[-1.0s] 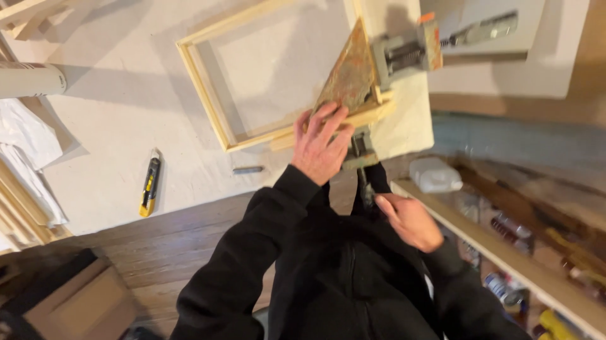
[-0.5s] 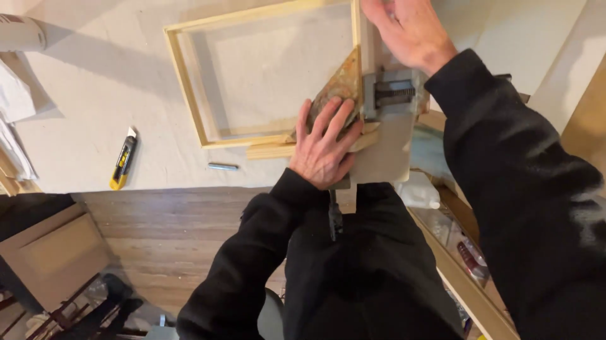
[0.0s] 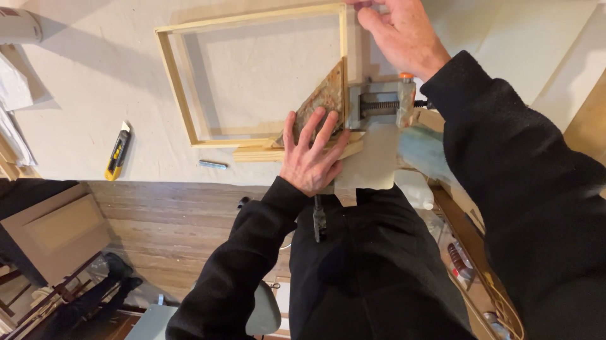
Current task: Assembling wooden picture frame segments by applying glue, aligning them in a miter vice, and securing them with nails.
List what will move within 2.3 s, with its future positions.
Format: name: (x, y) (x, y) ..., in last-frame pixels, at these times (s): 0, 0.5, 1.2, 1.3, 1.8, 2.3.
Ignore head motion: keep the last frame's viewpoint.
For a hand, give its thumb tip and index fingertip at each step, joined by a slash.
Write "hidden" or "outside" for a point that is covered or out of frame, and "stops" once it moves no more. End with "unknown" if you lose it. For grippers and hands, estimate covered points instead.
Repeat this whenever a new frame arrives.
right hand: (365, 11)/(353, 2) (403, 87)/(403, 41) (465, 123)/(468, 94) (466, 117)/(464, 93) (466, 115)/(461, 86) (471, 99)/(465, 99)

